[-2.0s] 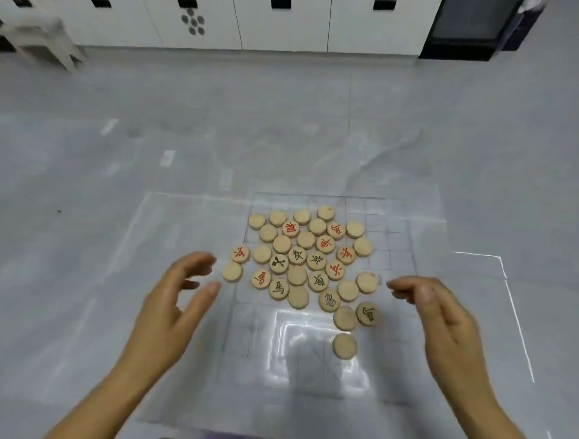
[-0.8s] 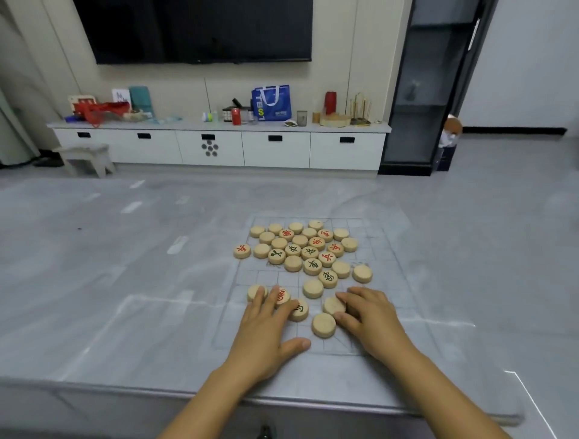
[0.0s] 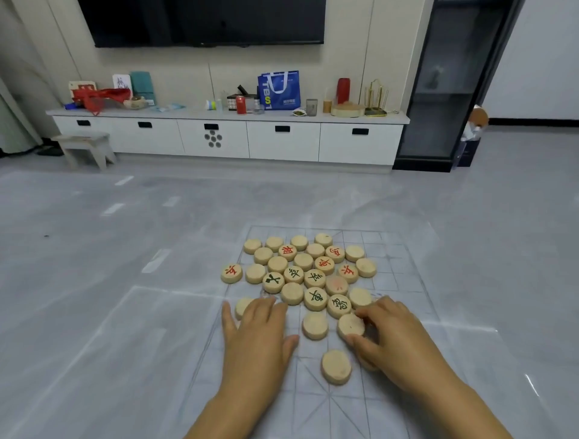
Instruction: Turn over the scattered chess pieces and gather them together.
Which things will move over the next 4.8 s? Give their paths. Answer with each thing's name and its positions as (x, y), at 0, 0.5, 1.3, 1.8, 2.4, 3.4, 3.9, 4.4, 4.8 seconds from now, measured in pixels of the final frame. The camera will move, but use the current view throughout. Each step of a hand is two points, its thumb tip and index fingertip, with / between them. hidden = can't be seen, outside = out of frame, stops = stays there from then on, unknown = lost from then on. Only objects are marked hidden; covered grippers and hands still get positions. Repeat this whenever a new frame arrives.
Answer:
black general chess piece: (336, 367) (336, 367) (336, 367) (336, 362) (319, 363) stops
red horse chess piece: (258, 341) (244, 335) stops
black advisor chess piece: (351, 327) (355, 319) (341, 334) stops
black elephant chess piece: (315, 326) (309, 329) (301, 336) stops
black chariot chess piece: (292, 292) (292, 292) (292, 292) (292, 292) (292, 292) (278, 300) (280, 313) stops
black soldier chess piece: (366, 267) (366, 267) (366, 267) (366, 267) (366, 267) (366, 267) (366, 267) (374, 279) (370, 287)
left hand: (301, 323)/(291, 291) (323, 341)/(320, 318) (315, 341)/(310, 305) (341, 368)/(345, 355) (336, 367)/(332, 333) (286, 293)/(285, 282) (225, 276)/(229, 258) (231, 280)/(237, 268) (219, 304)/(236, 284)
right hand: (340, 323)/(343, 295) (346, 318)/(353, 301) (339, 318)/(336, 303) (369, 298)/(375, 294) (372, 296)/(367, 278) (358, 294)/(366, 275) (374, 281)/(372, 258) (377, 288)/(374, 270) (365, 284)/(366, 285)

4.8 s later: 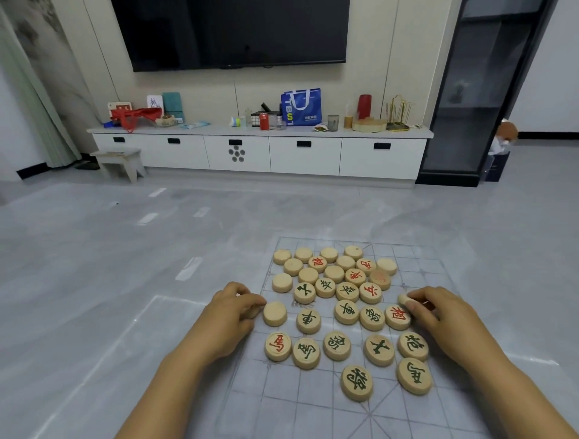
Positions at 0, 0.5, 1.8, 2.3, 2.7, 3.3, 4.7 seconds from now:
black soldier chess piece: (406, 301) (420, 318) (418, 321) (419, 322) (417, 320) hidden (424, 324)
black soldier chess piece: (274, 313) (279, 316) (299, 327) stops
black soldier chess piece: (282, 282) (282, 282) (276, 302) (269, 294) (274, 309) hidden (274, 314)
black cannon chess piece: (308, 275) (308, 275) (308, 275) (308, 275) (308, 275) (308, 275) (235, 313)
red cannon chess piece: (386, 266) (386, 266) (386, 266) (386, 266) (386, 266) (386, 266) (473, 372)
left hand: (252, 313)/(268, 293) (289, 313)/(285, 292) (284, 300)/(279, 279) (270, 288)/(269, 287) (286, 301)/(281, 289) (312, 287)/(315, 270) (229, 322)/(240, 306)
right hand: (402, 298)/(402, 299) (428, 304)/(433, 308) (423, 311)/(416, 304) (421, 317)/(418, 303) (417, 310)/(415, 301) (396, 285)/(394, 262) (458, 375)/(474, 366)

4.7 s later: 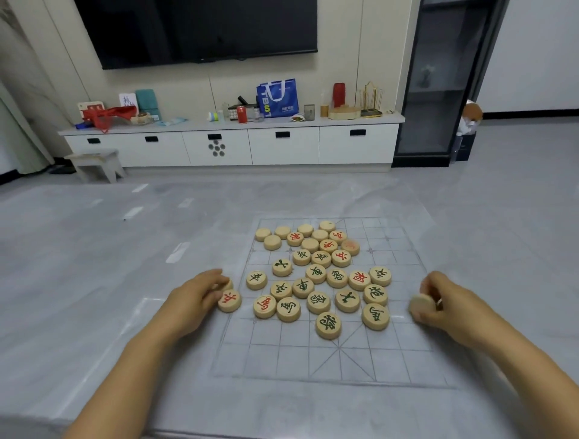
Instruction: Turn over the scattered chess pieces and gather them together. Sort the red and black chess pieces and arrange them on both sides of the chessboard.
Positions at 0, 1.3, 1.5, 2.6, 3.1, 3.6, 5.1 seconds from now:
red soldier chess piece: (229, 300) (229, 300) (229, 300) (229, 300) (326, 302) stops
black cannon chess piece: (223, 284) (294, 342) (294, 342) (294, 342) (344, 349) hidden (345, 336)
red cannon chess piece: (422, 307) (351, 325) (350, 322) (351, 326) (364, 320) (376, 314) (376, 314)
left hand: (218, 290)/(228, 277) (241, 279)/(247, 275) (251, 259)/(254, 249) (191, 369)/(197, 324) (345, 355)/(333, 301) (318, 356)/(319, 322) (292, 301)/(302, 297)
right hand: (410, 310)/(421, 301) (341, 325)/(339, 299) (335, 322)/(338, 299) (353, 320)/(348, 306) (337, 335)/(332, 308) (326, 359)/(319, 344) (372, 258)/(367, 248)

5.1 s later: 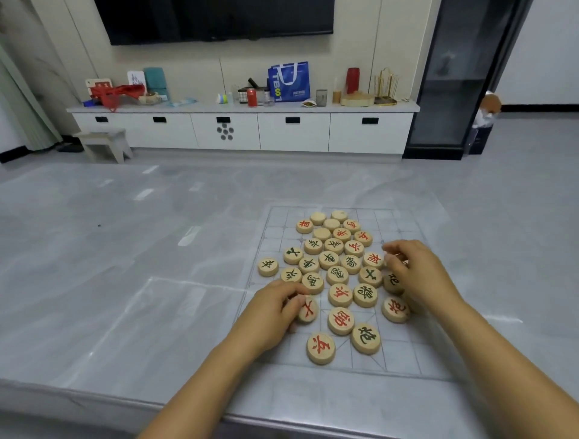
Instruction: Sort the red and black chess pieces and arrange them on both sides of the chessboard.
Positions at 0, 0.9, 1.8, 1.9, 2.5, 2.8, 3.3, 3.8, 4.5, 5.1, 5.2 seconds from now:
red soldier chess piece: (340, 294) (340, 294) (341, 291) (341, 292) (330, 288) (325, 287) (308, 279) (295, 274) (277, 267) stops
red general chess piece: (341, 320) (341, 320) (341, 320) (341, 320) hidden hidden hidden (312, 306) hidden hidden hidden
red advisor chess piece: (307, 309) (313, 312) hidden hidden (260, 305) stops
red soldier chess piece: (331, 224) (326, 225) (361, 314) (360, 313) (361, 309) (345, 300) hidden hidden (273, 281) stops
red advisor chess piece: (339, 215) (339, 215) (339, 215) (339, 215) (334, 213) (343, 198) (412, 269) (368, 282) (315, 281) stops
red chariot chess piece: (318, 218) (318, 218) (318, 218) (318, 218) (318, 218) (318, 218) (318, 218) (318, 218) (318, 218) (328, 208) (337, 220)
left hand: (304, 290)/(315, 287) (336, 357)/(334, 298) (374, 348)/(357, 290) (371, 346)/(359, 285) (370, 338)/(373, 300) (348, 329)/(358, 293) (380, 332)/(359, 295) (325, 307)/(326, 269) (337, 319)/(331, 295) (323, 320)/(319, 282) (316, 317)/(319, 282)
right hand: (386, 251)/(381, 241) (323, 221)/(330, 225) (378, 322)/(364, 311) (375, 321)/(358, 308) (334, 208)/(332, 198) (337, 198)/(339, 187) (408, 272)/(413, 259) (361, 294)/(360, 281) (358, 241)/(350, 231) (325, 207)/(326, 198) (329, 222)/(334, 208)

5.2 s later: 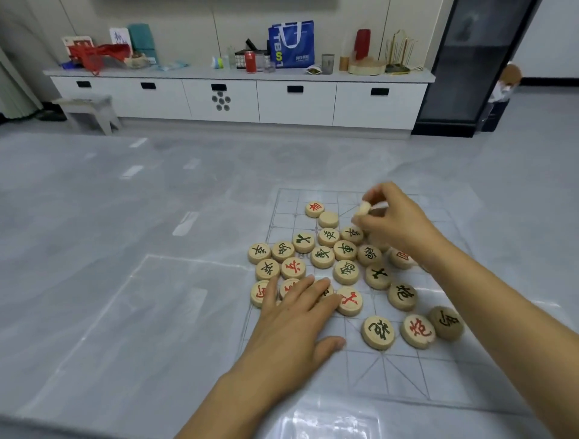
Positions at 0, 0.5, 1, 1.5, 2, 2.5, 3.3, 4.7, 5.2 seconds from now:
red chariot chess piece: (363, 211) (374, 305) (378, 306) (378, 306) (378, 306) (378, 306) (378, 306) (378, 306) (371, 305)
red cannon chess piece: (327, 219) (327, 219) (327, 219) (324, 214) (353, 325) (353, 323) hidden (350, 323) (350, 323)
left hand: (345, 335)/(342, 286) (370, 345)/(368, 285) (368, 345)/(364, 291) (374, 354)/(378, 294) (325, 306)/(334, 273) (347, 319)/(334, 271) (389, 348)/(371, 307) (262, 289)/(258, 265) (358, 365)/(357, 301)
right hand: (353, 214)/(359, 195) (377, 310)/(371, 302) (369, 230)/(363, 217) (315, 210)/(327, 213) (339, 330)/(331, 304) (349, 329)/(348, 323) (435, 279)/(446, 244) (419, 346)/(411, 327) (398, 350)/(365, 311)

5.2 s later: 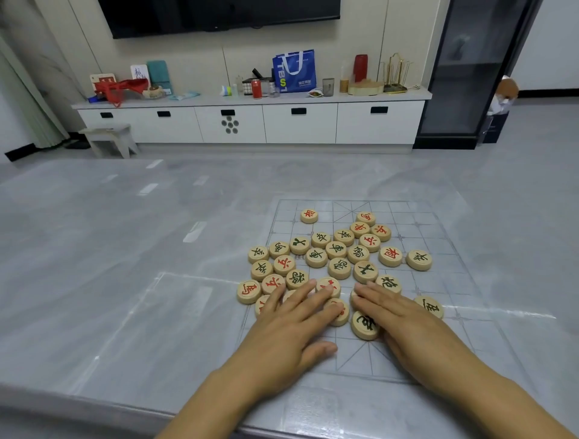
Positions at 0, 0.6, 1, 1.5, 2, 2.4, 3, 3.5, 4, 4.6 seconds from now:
red horse chess piece: (249, 291) (249, 291) (249, 291) (249, 291) (243, 295) (239, 297) (223, 253) (241, 281) (259, 309) (258, 312)
black cannon chess piece: (365, 324) (365, 324) (365, 324) (371, 305) (371, 294) stops
red advisor chess piece: (262, 305) (249, 323) hidden hidden hidden hidden (263, 374) stops
red advisor chess piece: (328, 288) (314, 301) (316, 305) (319, 311) (321, 316) stops
red chariot chess piece: (358, 299) hidden hidden hidden hidden hidden hidden (349, 306) stops
red cannon chess piece: (337, 311) (319, 331) (316, 329) (317, 347) (337, 367) stops
left hand: (339, 343)/(343, 292) (320, 378)/(326, 316) (333, 338)/(335, 282) (337, 353)/(339, 302) (302, 278)/(291, 250) (295, 363)/(287, 287) (257, 288)/(255, 262) (220, 251)/(221, 243) (259, 305)/(259, 293) (263, 273)/(264, 277)
right hand: (385, 340)/(353, 304) (408, 344)/(392, 335) (380, 386)/(368, 323) (340, 367)/(340, 328) (352, 365)/(329, 287) (347, 360)/(319, 291) (323, 337)/(300, 279) (380, 305)/(358, 269) (420, 290)/(412, 266) (361, 242)/(354, 211)

